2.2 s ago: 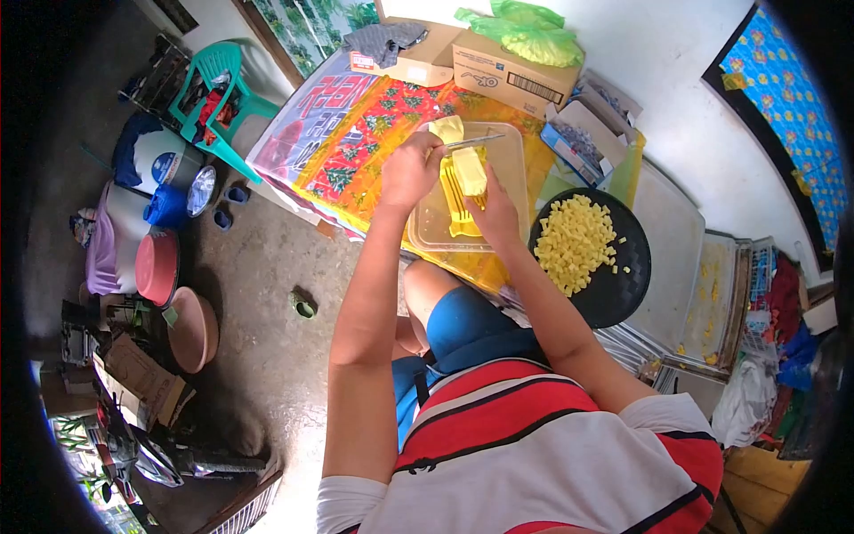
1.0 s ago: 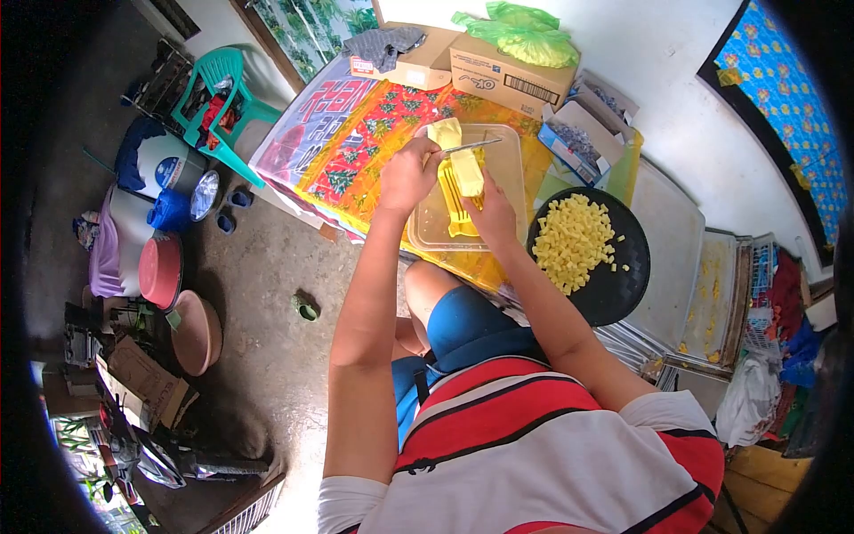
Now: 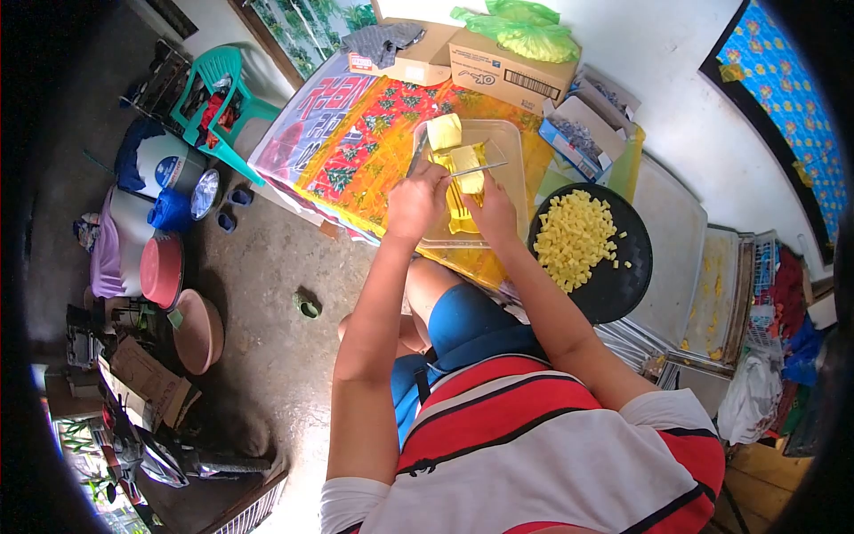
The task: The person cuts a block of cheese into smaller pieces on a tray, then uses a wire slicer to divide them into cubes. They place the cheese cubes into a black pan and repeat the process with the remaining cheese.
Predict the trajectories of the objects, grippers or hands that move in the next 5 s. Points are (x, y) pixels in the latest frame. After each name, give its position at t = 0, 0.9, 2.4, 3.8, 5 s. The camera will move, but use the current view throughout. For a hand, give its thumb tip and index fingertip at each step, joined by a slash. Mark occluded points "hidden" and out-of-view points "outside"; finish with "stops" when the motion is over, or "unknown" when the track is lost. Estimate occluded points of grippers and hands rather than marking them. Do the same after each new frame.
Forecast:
pale yellow cheese block: (467, 170) (467, 170) (467, 170) (465, 166) (449, 213)
left hand: (447, 181)/(443, 177) (450, 202)/(447, 200) (453, 224)/(455, 219) (456, 237)/(455, 238) (446, 217)/(442, 205)
right hand: (465, 199)/(485, 167) (465, 196)/(482, 168) (493, 205)/(504, 187) (459, 178)/(477, 144) (484, 180)/(500, 165)

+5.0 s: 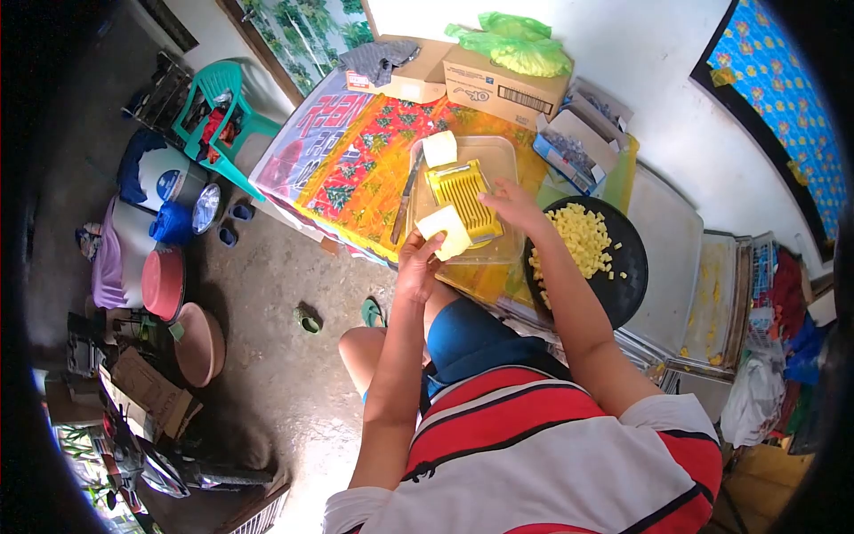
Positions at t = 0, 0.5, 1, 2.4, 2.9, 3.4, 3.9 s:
pale yellow cheese block: (444, 231) (432, 238) (425, 235) (439, 219) (460, 207) (451, 190) (456, 199)
yellow wire slicer: (463, 203) (463, 206) (469, 210) (509, 150) stops
left hand: (441, 235)/(437, 223) (431, 246)/(423, 229) (419, 238)/(417, 227) (435, 221)/(432, 211) (434, 221)/(408, 208) (408, 248)/(382, 229) (405, 238)/(384, 215)
right hand: (479, 197)/(495, 181) (483, 200)/(489, 198) (491, 202)/(496, 200) (460, 220)/(458, 185) (463, 220)/(464, 188) (464, 196)/(443, 178) (462, 224)/(461, 167)

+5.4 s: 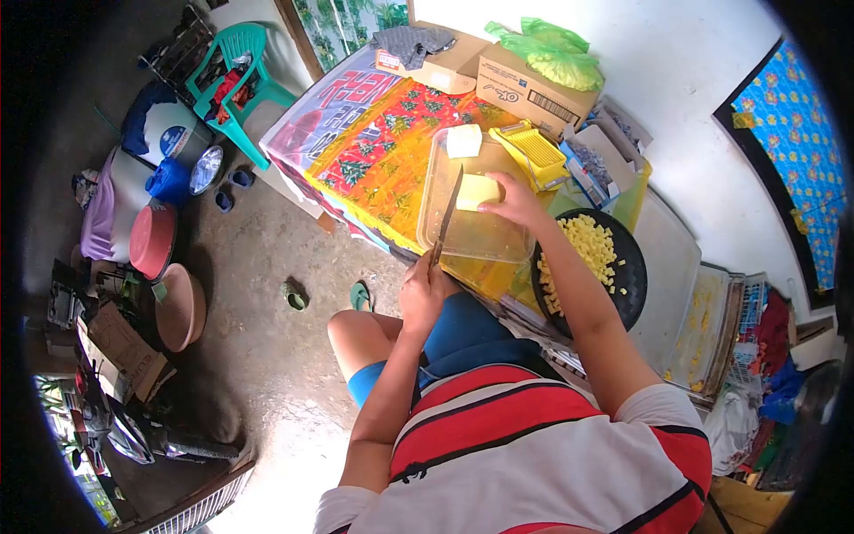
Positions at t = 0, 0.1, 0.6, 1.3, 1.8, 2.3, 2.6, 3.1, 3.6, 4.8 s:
left hand: (436, 268)/(430, 253) (435, 269)/(429, 254) (433, 271)/(426, 257) (439, 274)/(427, 251) (452, 271)/(442, 243) (454, 271)/(447, 239) stops

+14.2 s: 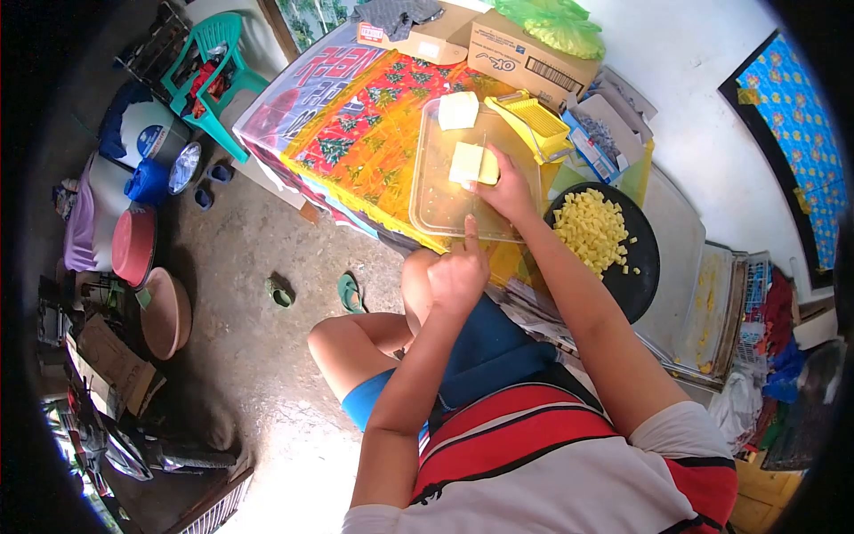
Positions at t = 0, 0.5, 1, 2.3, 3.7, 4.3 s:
left hand: (475, 251)/(464, 219) (474, 250)/(464, 218) (475, 248)/(469, 216) (480, 252)/(474, 218) (482, 253)/(472, 217) (493, 249)/(468, 217)
right hand: (469, 184)/(491, 144) (471, 186)/(496, 139) (481, 190)/(495, 144) (481, 191)/(495, 147) (479, 190)/(496, 146) (500, 174)/(496, 155)

